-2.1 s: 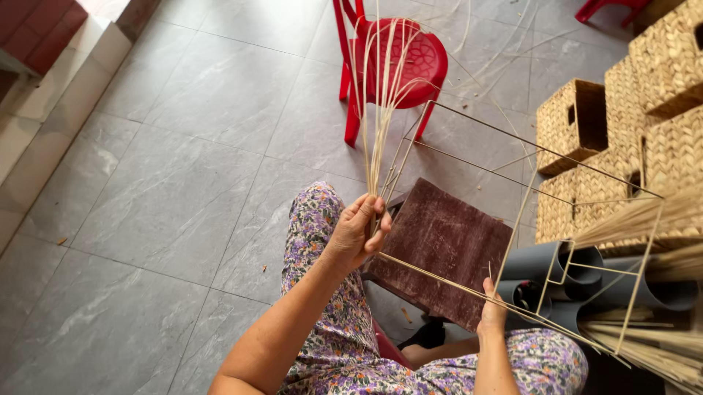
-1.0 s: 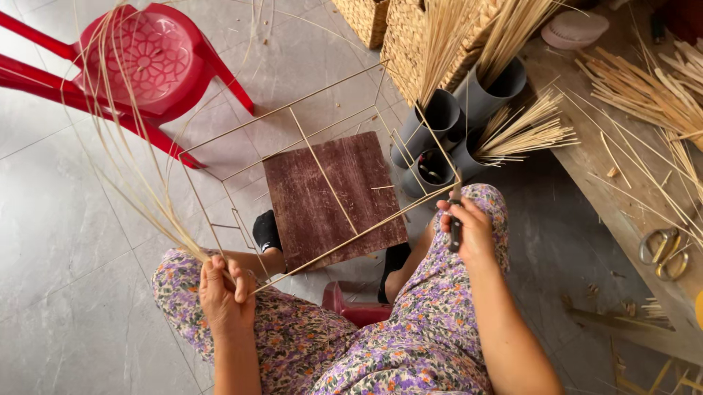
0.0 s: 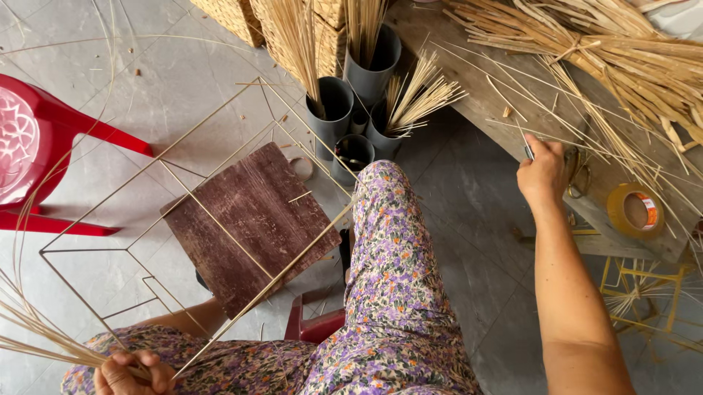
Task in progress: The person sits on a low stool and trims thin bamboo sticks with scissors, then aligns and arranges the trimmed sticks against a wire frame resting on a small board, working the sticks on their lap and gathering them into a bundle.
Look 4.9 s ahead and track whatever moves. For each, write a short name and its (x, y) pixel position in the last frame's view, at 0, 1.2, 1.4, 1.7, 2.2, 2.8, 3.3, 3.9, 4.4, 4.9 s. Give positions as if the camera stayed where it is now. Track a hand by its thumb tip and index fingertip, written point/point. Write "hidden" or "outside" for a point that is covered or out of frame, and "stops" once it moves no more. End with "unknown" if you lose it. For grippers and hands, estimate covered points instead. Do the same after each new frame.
bundle of long thin bamboo strips: (38, 335) (21, 296) (18, 310) (68, 304) (220, 213) (226, 215) (266, 210) (239, 241) (238, 242) (244, 237)
box-shaped wire frame: (203, 225) (224, 221) stops
small black-handled knife: (527, 148) (535, 128) stops
left hand: (104, 361)/(130, 363) (107, 354)/(128, 352) (95, 359)/(122, 352) (161, 364)/(185, 359) (287, 311)/(303, 318) (272, 375)/outside outside outside/(231, 355) (258, 361)/(258, 347) (245, 358)/(235, 345)

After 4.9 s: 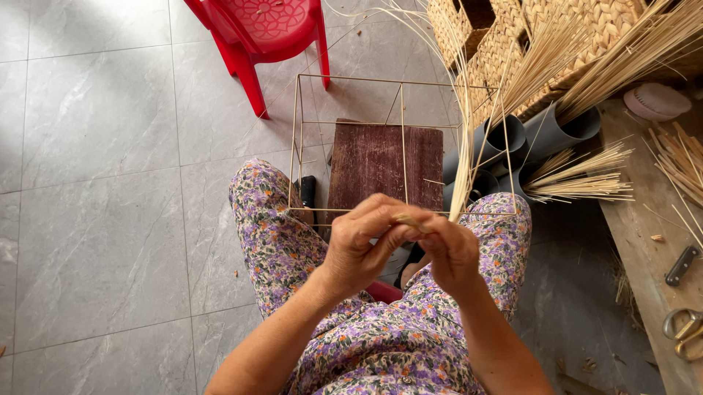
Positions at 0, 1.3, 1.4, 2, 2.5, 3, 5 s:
bundle of long thin bamboo strips: (465, 148) (583, 165) (542, 169) (485, 177) (447, 160) (441, 156) (418, 169)
box-shaped wire frame: (401, 146) (331, 118) (312, 105) (259, 59) (259, 55) (315, 69) (294, 191)
low dark red wooden stool: (387, 176) (387, 176) (387, 176) (387, 184) (363, 179) (348, 182) (309, 187)
left hand: (413, 219)/(418, 205) (294, 156)/(276, 158) (276, 149)/(261, 154) (172, 175)/(177, 179) (190, 182)/(188, 186) (271, 164)/(264, 167) (219, 348)/(209, 345)
right hand: (432, 230)/(420, 221) outside outside/(668, 166) (440, 139)/(443, 144) (406, 127)/(408, 139) (382, 125)/(383, 138) (410, 113)/(406, 129)

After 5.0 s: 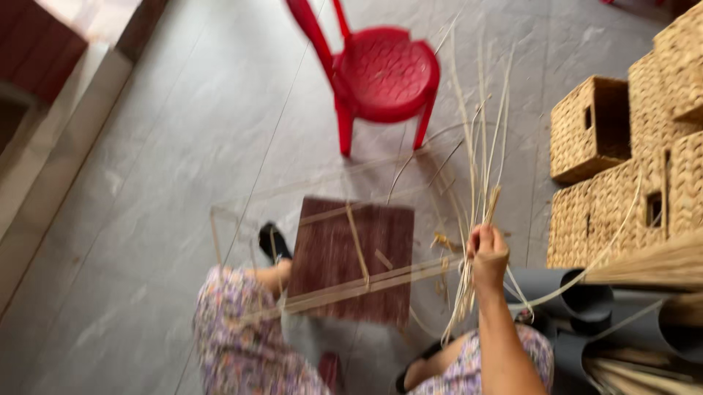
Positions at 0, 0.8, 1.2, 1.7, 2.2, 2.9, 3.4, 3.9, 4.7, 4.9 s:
bundle of long thin bamboo strips: (467, 285) (660, 336) outside (482, 386) (479, 389) outside outside (509, 394) (402, 394) (391, 375)
box-shaped wire frame: (341, 241) (388, 262) (385, 283) (380, 282) (379, 289) (374, 296) (382, 304) (380, 301) (319, 301) (314, 296)
left hand: (208, 367)/(202, 357) (282, 251)/(289, 253) (313, 339)/(328, 330) (326, 345)/(337, 317) (319, 324)/(326, 311) (313, 325)/(314, 322) (304, 325)/(305, 321) (299, 325)/(303, 316) (285, 327)/(309, 327) (267, 315)/(288, 339)
right hand: (484, 226)/(472, 238) outside (407, 385)/(420, 390) (364, 338)/(375, 348) (363, 340)/(379, 355) (425, 378)/(430, 357) (447, 385)/(450, 376) (438, 382)/(437, 387) (291, 324)/(281, 326) (274, 319)/(272, 326)

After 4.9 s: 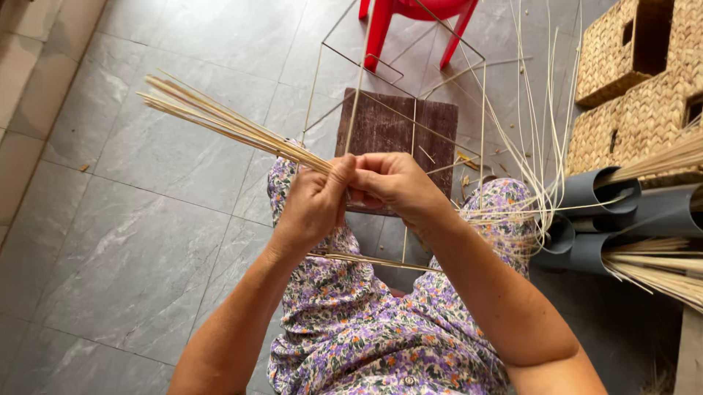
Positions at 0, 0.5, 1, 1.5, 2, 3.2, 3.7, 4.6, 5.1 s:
bundle of long thin bamboo strips: (472, 214) (448, 204) (445, 208) (439, 207) (481, 178) (387, 181) (431, 192) stops
box-shaped wire frame: (395, 143) (388, 146) (399, 147) (394, 145) (451, 148) (428, 139) stops
left hand: (349, 158)/(362, 192) (318, 155)/(339, 165) (309, 155)/(330, 168) (284, 157)/(302, 158) (350, 171)/(348, 156) (348, 154)/(372, 167) (350, 154)/(377, 157) (346, 157)/(372, 160) (345, 157)/(371, 161)
right hand: (350, 169)/(345, 180) (441, 201)/(429, 201) (470, 211)/(469, 211) (466, 211)/(463, 215) (514, 187)/(507, 194) (367, 175)/(376, 174) (496, 206)/(489, 201) stops

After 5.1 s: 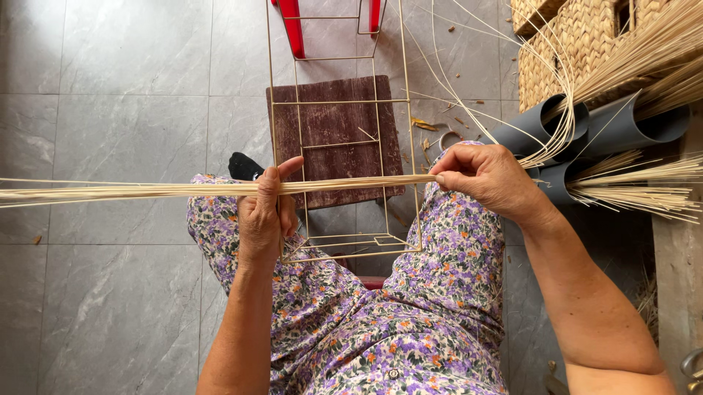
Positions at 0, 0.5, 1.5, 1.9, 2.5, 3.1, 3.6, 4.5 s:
bundle of long thin bamboo strips: (373, 182) (399, 156) (547, 5) (421, 107) (387, 151) (371, 192) (365, 215) (249, 145)
box-shaped wire frame: (344, 132) (346, 121) (521, 61) (482, 103) (432, 100) stops
left hand: (269, 170)/(302, 164) (289, 195)/(297, 173) (493, 105)/(511, 100) (443, 131)/(452, 129) (446, 190)/(446, 182) (373, 198)/(367, 197) (363, 220)/(363, 222) (233, 199)/(241, 202)
right hand: (439, 179)/(434, 177) (452, 160)/(445, 157) (639, 8)/(630, 11) (463, 104)/(462, 100) (399, 153)/(401, 149) (379, 200)/(381, 193) (366, 221)/(370, 216) (503, 58)/outside

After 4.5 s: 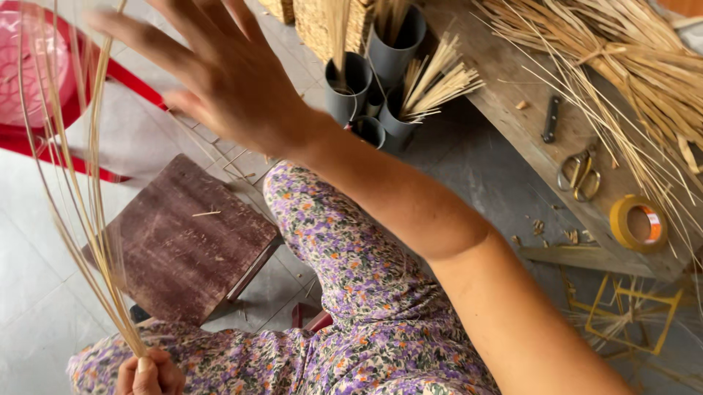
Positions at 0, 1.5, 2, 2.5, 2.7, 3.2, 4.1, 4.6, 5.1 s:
bundle of long thin bamboo strips: (115, 307) outside outside (167, 313) (211, 294) (212, 282) (230, 286) stops
brass-handled metal scissors: (581, 170) (535, 181) (266, 162) (258, 38) (301, 193) (270, 286) (250, 289) stops
left hand: (141, 365)/(153, 360) outside outside (169, 376)/(192, 376) (208, 318)/(225, 323) (213, 300)/(228, 300) (227, 287)/(241, 287) stops
right hand: (202, 104)/(157, 47) (527, 190)/(545, 167) (276, 162)/(257, 140) (242, 17)/(226, 29) (304, 176)/(293, 183) (273, 303)/(273, 285) (256, 301)/(257, 290) stops

